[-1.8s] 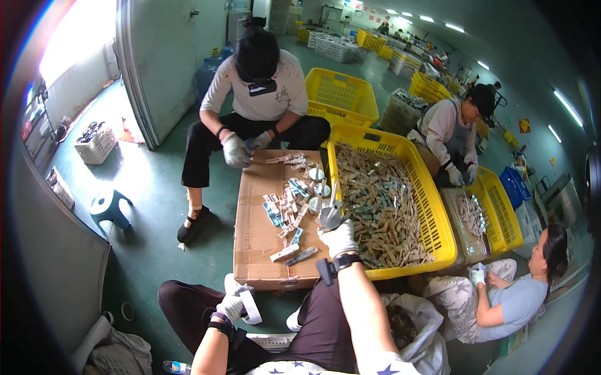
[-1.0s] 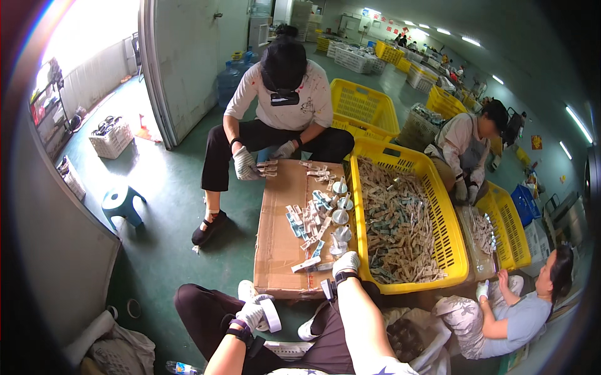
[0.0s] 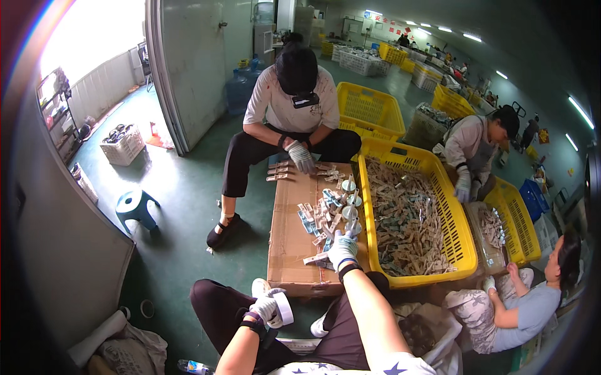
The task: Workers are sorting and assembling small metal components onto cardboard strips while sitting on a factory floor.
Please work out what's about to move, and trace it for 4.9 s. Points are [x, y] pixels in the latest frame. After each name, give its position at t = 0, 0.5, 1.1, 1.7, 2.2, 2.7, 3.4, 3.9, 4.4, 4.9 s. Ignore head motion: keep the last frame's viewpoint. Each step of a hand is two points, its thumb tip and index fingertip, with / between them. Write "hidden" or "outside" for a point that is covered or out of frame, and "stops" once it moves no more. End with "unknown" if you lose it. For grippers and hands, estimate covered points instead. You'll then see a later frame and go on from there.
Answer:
grey utility knife: [325, 265] [325, 265] [323, 264] [333, 260] [320, 257] [317, 259] stops
large white clothespin: [316, 258] [316, 258] [316, 258] [331, 247] [328, 253] stops
left hand: [287, 298]/[279, 289] [287, 293]/[277, 284] [277, 303]/[281, 289] [287, 297]/[282, 294] [276, 305]/[284, 294] [283, 298]/[282, 298] stops
right hand: [336, 247]/[343, 232] [364, 237]/[363, 247] [336, 257]/[341, 250] [332, 263]/[337, 261] [318, 265]/[318, 259] [315, 269]/[313, 270] stops

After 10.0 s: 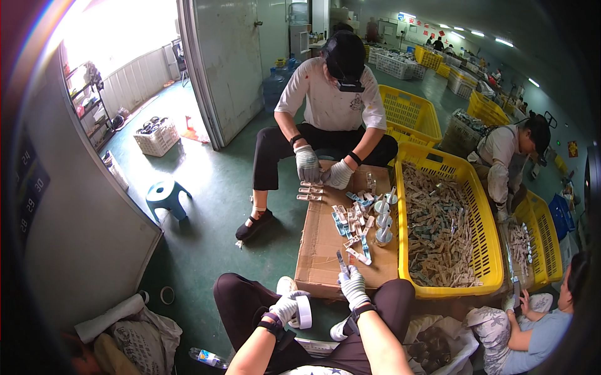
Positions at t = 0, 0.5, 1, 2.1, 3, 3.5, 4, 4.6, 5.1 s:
grey utility knife: [343, 265] [343, 265] [343, 265] [343, 265] [340, 288] [328, 286] [319, 287] [312, 283] [335, 277]
left hand: [303, 307]/[310, 296] [301, 308]/[310, 296] [302, 307]/[310, 296] [308, 302]/[308, 297] [306, 307]/[311, 297] [309, 304]/[311, 300] [309, 301]/[312, 300] [309, 306]/[313, 305] [306, 310]/[308, 308]
right hand: [343, 275]/[344, 272] [343, 275]/[344, 272] [343, 275]/[344, 272] [343, 275]/[344, 272] [332, 292]/[331, 294] [325, 297]/[326, 289] [317, 290]/[320, 288] [310, 283]/[314, 284] [314, 311]/[317, 311]

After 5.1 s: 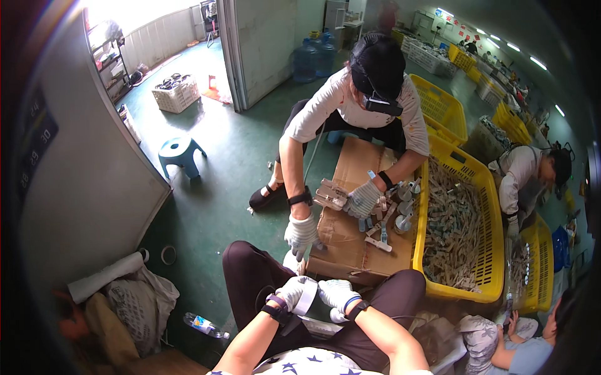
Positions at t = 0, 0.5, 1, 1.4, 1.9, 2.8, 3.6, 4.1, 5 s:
white tape roll: [304, 296] [313, 290] [334, 240] [349, 219] [354, 233] [314, 252] [303, 285] stops
grey utility knife: [350, 257] [374, 253] stops
left hand: [316, 287]/[318, 286] [321, 279]/[324, 273] [336, 216]/[340, 212] [353, 199]/[344, 179] [355, 154]/[331, 142] [335, 149]/[317, 142] [301, 275]/[317, 270] [313, 277]/[319, 271] [310, 275]/[313, 271]
right hand: [324, 290]/[326, 290] [368, 257]/[376, 239] [332, 259]/[325, 254] [339, 238]/[335, 232] [347, 252]/[343, 243] [309, 274]/[305, 265] [307, 281]/[297, 284] [307, 277]/[299, 279] [306, 275]/[299, 274]

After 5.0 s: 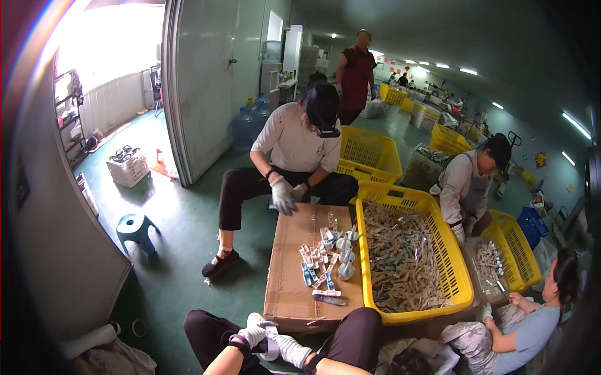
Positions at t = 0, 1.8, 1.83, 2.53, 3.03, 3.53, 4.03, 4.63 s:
grey utility knife: [331, 300] [310, 297] [311, 297] [295, 305] [320, 308] stops
left hand: [275, 333]/[278, 329] [277, 328]/[277, 327] [277, 328]/[277, 327] [277, 329]/[277, 329] [280, 335]/[281, 330] [279, 330]/[277, 330] [283, 331]/[276, 328] [286, 328]/[279, 328]
right hand: [269, 332]/[262, 332] [313, 305]/[315, 304] [312, 304]/[315, 303] [294, 318]/[291, 312] [312, 315]/[314, 311] [309, 317]/[311, 312] [311, 318]/[314, 312] [314, 318]/[318, 311]

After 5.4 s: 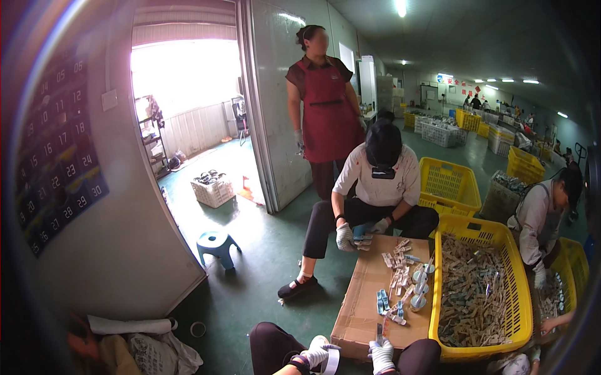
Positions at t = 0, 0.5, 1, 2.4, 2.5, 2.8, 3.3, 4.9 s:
grey utility knife: [379, 336] [380, 335] [380, 335] [380, 337] [379, 337] [380, 337] [380, 337] [393, 339]

